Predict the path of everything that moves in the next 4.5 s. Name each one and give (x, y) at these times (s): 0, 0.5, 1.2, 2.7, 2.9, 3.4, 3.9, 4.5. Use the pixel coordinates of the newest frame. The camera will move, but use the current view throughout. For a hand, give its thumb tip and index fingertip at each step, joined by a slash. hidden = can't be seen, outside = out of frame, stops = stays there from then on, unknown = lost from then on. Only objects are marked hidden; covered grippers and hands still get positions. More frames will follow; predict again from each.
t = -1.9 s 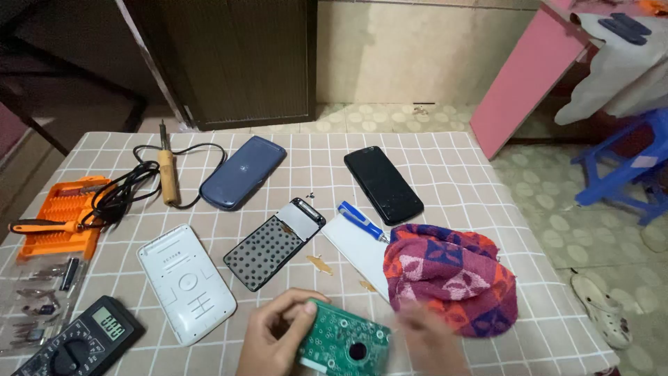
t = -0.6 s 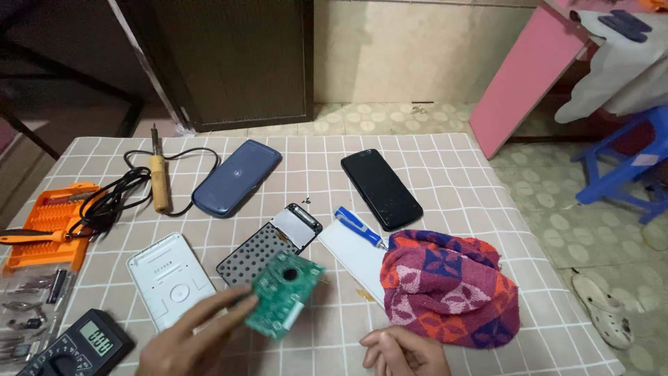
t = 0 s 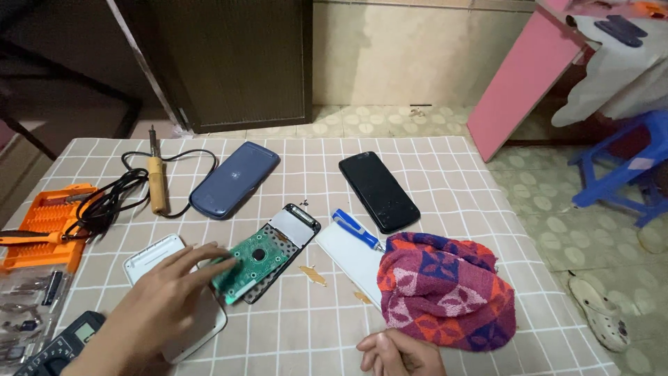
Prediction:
green circuit board: (250, 265) (254, 265) (263, 258) (260, 260) (260, 260) (260, 255) (259, 266) (247, 260)
left hand: (208, 295)/(238, 260) (259, 296)/(245, 249) (266, 284)/(253, 248) (257, 288)/(254, 251) (257, 290)/(252, 253) (253, 281)/(250, 257) (223, 268)/(231, 272) (212, 267)/(217, 268)

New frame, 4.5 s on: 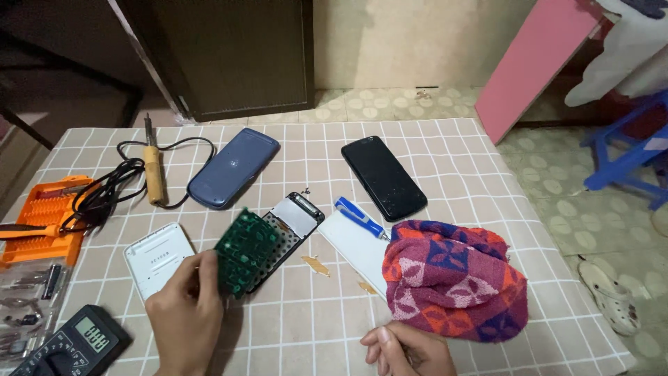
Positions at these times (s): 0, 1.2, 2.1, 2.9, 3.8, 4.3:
green circuit board: (246, 252) (262, 255) (260, 249) (263, 247) (293, 289) (288, 294)
black calculator front housing with keypad and display: (274, 241) (274, 241) (274, 239) (272, 238) (289, 275) (283, 277)
left hand: (209, 259)/(215, 260) (266, 282)/(254, 250) (267, 270)/(249, 247) (270, 269)/(262, 239) (293, 321)/(285, 281) (272, 329)/(273, 292)
right hand: (382, 329)/(365, 346) (382, 328)/(364, 346) (381, 328)/(364, 346) (383, 327)/(364, 345) (365, 339)/(351, 344) (305, 318)/(296, 282)

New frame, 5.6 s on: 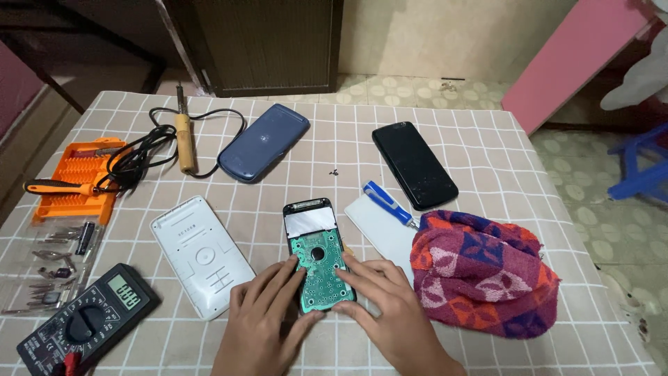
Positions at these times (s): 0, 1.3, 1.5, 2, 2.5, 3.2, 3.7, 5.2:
green circuit board: (322, 269) (318, 270) (318, 270) (317, 270) (316, 271) (315, 270) (317, 269) (389, 242)
left hand: (321, 314)/(305, 269) (306, 313)/(307, 274) (307, 312)/(305, 276) (305, 310)/(304, 275) (308, 311)/(305, 276) (294, 305)/(303, 276) (296, 304)/(302, 276) (324, 313)/(340, 287)
right hand: (335, 308)/(336, 265) (343, 309)/(336, 281) (344, 308)/(338, 281) (343, 310)/(336, 279) (341, 309)/(335, 282) (341, 308)/(328, 290) (343, 308)/(334, 280) (391, 276)/(423, 228)

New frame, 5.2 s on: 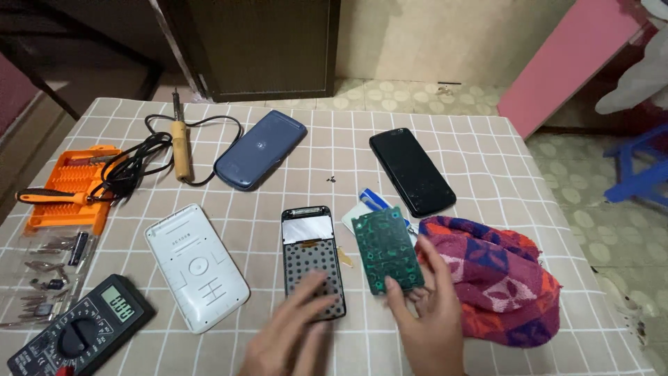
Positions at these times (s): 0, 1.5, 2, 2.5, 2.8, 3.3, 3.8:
green circuit board: (387, 250) (312, 281) stops
left hand: (321, 324)/(337, 298) (309, 328)/(294, 285) (311, 332)/(301, 301) (309, 327)/(300, 290) stops
right hand: (389, 285)/(421, 236) (347, 313)/(334, 283) (350, 310)/(331, 284) (348, 306)/(332, 281) (348, 306)/(331, 282) (351, 308)/(334, 285) (352, 311)/(330, 291)

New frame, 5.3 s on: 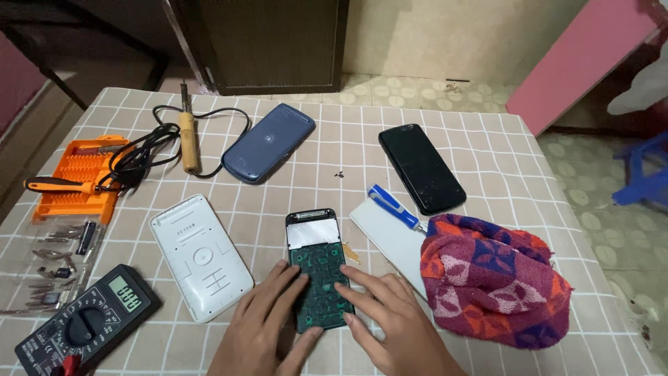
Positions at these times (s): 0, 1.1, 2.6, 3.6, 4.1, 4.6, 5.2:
green circuit board: (320, 285) (323, 285) (322, 282) (279, 290) (338, 313) (325, 280) (324, 279)
left hand: (321, 328)/(307, 274) (300, 310)/(305, 277) (313, 328)/(305, 294) (258, 309)/(254, 287) (361, 341)/(306, 299) (323, 325)/(286, 266) (308, 320)/(305, 292)
right hand: (347, 316)/(335, 288) (342, 321)/(334, 289) (343, 325)/(344, 284) (350, 323)/(346, 268) (350, 346)/(364, 259) (358, 318)/(356, 291) (343, 325)/(346, 299)

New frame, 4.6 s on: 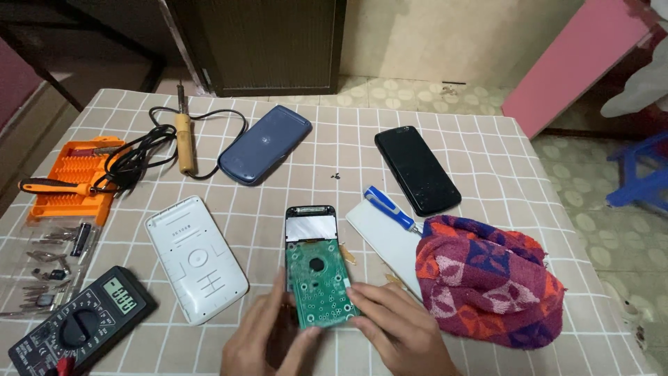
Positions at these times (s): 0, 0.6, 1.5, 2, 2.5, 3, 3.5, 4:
left hand: (319, 327)/(282, 269) (304, 322)/(301, 294) (300, 325)/(304, 306) (305, 321)/(302, 294) (304, 322)/(302, 291) stops
right hand: (353, 320)/(351, 293) (339, 327)/(341, 301) (338, 321)/(338, 295) (344, 318)/(341, 295) (340, 316)/(338, 298) stops

